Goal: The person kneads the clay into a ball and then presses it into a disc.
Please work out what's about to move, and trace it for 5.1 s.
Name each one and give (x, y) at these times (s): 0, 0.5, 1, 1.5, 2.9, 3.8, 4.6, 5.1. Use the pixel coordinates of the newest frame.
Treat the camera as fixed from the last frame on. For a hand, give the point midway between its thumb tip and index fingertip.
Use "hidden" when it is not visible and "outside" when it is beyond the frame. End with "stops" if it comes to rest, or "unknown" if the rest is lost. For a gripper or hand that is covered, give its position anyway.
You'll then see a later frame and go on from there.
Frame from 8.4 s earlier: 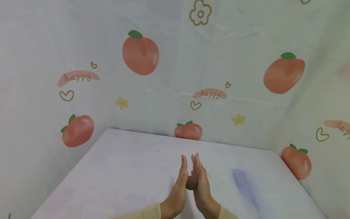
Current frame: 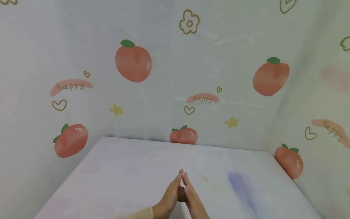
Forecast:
brown clay ball: (182, 194) (179, 191) (189, 186) (195, 188) (191, 188) hidden hidden hidden
left hand: (182, 172) (176, 167) (180, 170) (184, 178) (181, 168) (166, 182) (167, 186) (166, 188)

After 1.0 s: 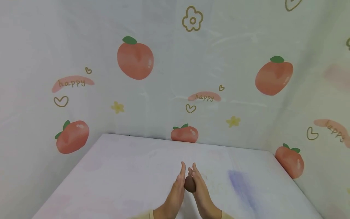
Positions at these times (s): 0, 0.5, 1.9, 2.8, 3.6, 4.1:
left hand: (181, 168) (185, 176) (181, 166) (166, 179) (168, 183) (166, 186)
right hand: (192, 168) (196, 164) (192, 171) (185, 186) (174, 180) unknown

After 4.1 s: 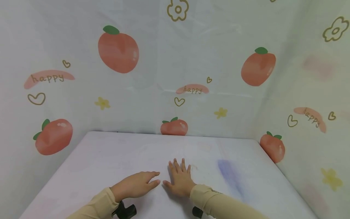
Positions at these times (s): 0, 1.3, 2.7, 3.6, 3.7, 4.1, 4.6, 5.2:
left hand: (158, 180) (154, 185) (152, 186) unknown

